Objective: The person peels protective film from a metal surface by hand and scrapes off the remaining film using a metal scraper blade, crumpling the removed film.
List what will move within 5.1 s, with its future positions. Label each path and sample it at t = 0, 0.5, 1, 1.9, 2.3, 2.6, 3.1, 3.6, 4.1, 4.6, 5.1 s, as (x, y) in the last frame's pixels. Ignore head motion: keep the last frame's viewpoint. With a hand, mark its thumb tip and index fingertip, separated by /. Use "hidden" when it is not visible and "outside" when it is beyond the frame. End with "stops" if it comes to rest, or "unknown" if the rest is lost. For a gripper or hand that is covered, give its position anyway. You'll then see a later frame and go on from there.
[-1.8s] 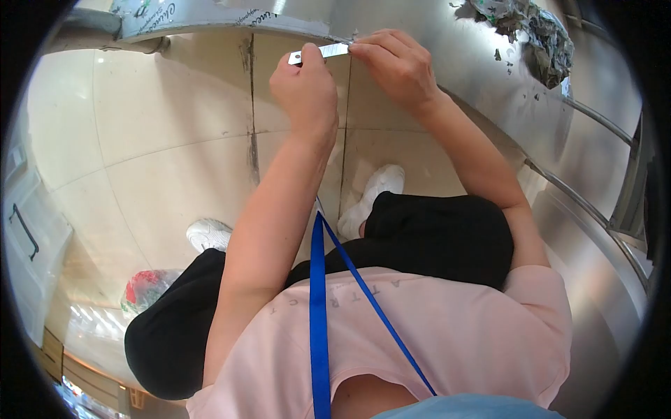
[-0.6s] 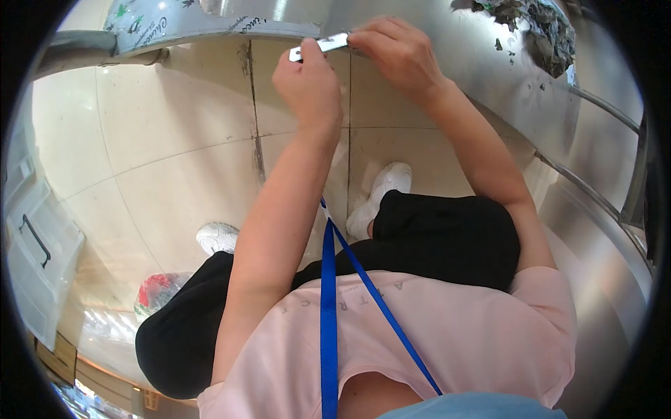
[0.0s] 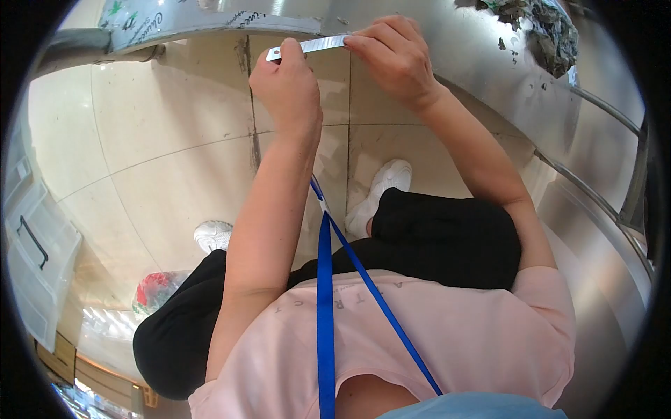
silver scraper blade: (309, 46) (304, 46) (312, 49) (309, 46) (306, 47) (297, 48) (290, 44) (300, 49) (291, 46) (304, 56) (297, 56)
left hand: (292, 45)/(301, 60) (288, 36)/(291, 52) (306, 43)/(315, 58) (305, 39)/(315, 55) (301, 43)/(314, 60) (292, 44)/(305, 57) (279, 41)/(301, 60) (289, 48)/(309, 58) (280, 41)/(302, 54) (308, 44)/(329, 54) (302, 41)/(333, 48)
right hand: (358, 47)/(350, 41) (353, 48)/(344, 40) (354, 53)/(349, 44) (348, 48)/(349, 41) (346, 46)/(345, 39) (338, 42)/(331, 33) (328, 38)/(322, 31) (335, 40)/(326, 32) (329, 39)/(320, 30) (345, 42)/(332, 35) (341, 37)/(328, 27)

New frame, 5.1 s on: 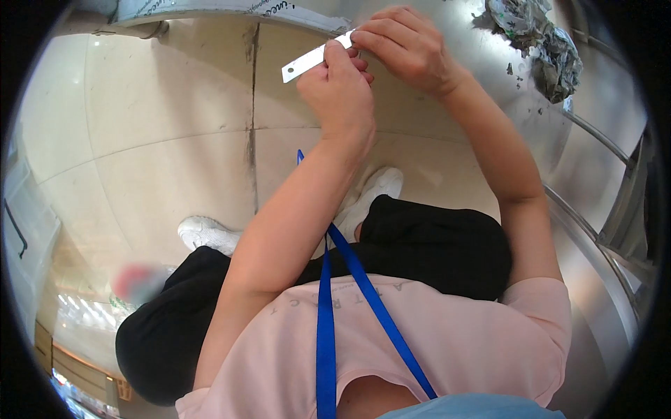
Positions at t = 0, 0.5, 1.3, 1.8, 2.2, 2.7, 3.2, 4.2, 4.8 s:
silver scraper blade: (320, 54) (318, 51) (369, 40) (396, 21) outside (459, 21) stops
small gray film scrap: (342, 30) (342, 30) (342, 30) (333, 24) (335, 21) (327, 18) (324, 24) (306, 14) (278, 26)
left hand: (330, 41)/(359, 53) (324, 36)/(354, 47) (384, 48)/(385, 59) (341, 30)/(341, 14) (336, 22)/(337, 8) (337, 23)/(324, 3) (334, 31)/(308, 9) (310, 19)/(273, 16) (294, 31)/(237, 40)
right hand: (373, 44)/(364, 32) (366, 44)/(356, 29) (407, 43)/(404, 31) (387, 27)/(382, 10) outside (347, 29)/(352, 18) (353, 30)/(359, 19) (330, 22)/(333, 10) (314, 20)/(318, 17)

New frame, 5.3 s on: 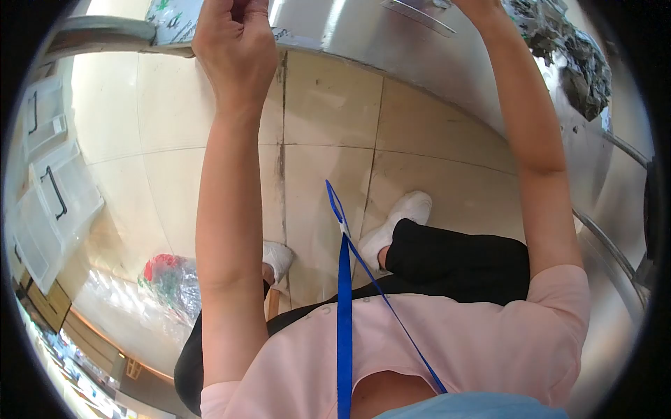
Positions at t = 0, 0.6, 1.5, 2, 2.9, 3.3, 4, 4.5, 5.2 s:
silver scraper blade: (417, 17) (369, 55) (300, 64) (286, 64) (248, 62) (244, 60) (284, 63) (267, 61) (256, 63)
left hand: outside (288, 56)/(296, 60) (295, 67)/(303, 76) (282, 67)/(288, 76) (253, 65)/(256, 76) (244, 61)/(252, 70) (39, 162)/(32, 160) (43, 191)/(36, 186) (252, 65)/(274, 71)
right hand: outside (382, 76)/(374, 58) (352, 58)/(339, 52) (339, 58)/(328, 50) (304, 52)/(294, 47) (299, 50)/(293, 46) (321, 55)/(324, 52) (311, 52)/(306, 47) (309, 48)/(299, 42)

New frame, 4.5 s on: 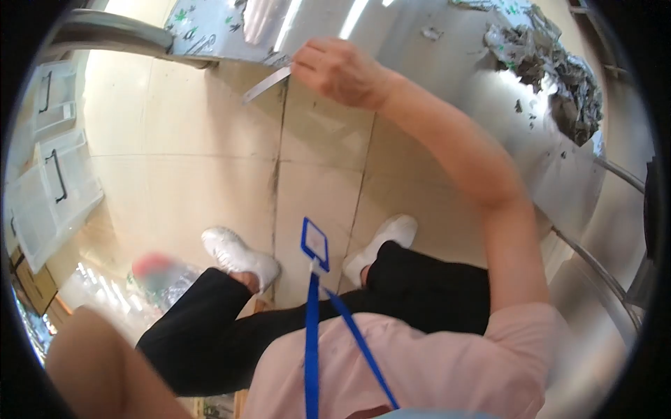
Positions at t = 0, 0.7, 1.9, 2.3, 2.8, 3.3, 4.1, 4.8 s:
silver scraper blade: (269, 81) (264, 82) (272, 83) (261, 80) outside hidden hidden hidden
printed protective film strip: (290, 60) (290, 60) (290, 60) (290, 60) (291, 58) (281, 52) (274, 47) (258, 3)
left hand: (52, 166)/(46, 160) (257, 82)/(276, 90) (268, 79)/(287, 86) (260, 75)/(277, 80) (283, 65)/(274, 57) (271, 56)/(271, 56) (265, 55)/(262, 63) (243, 8)/(242, 5)
right hand: (310, 75)/(305, 71) (308, 72)/(300, 66) (304, 72)/(303, 67) (294, 66)/(291, 64) (313, 42)/(305, 33) (280, 58)/(288, 51) (277, 44)/(279, 40) outside

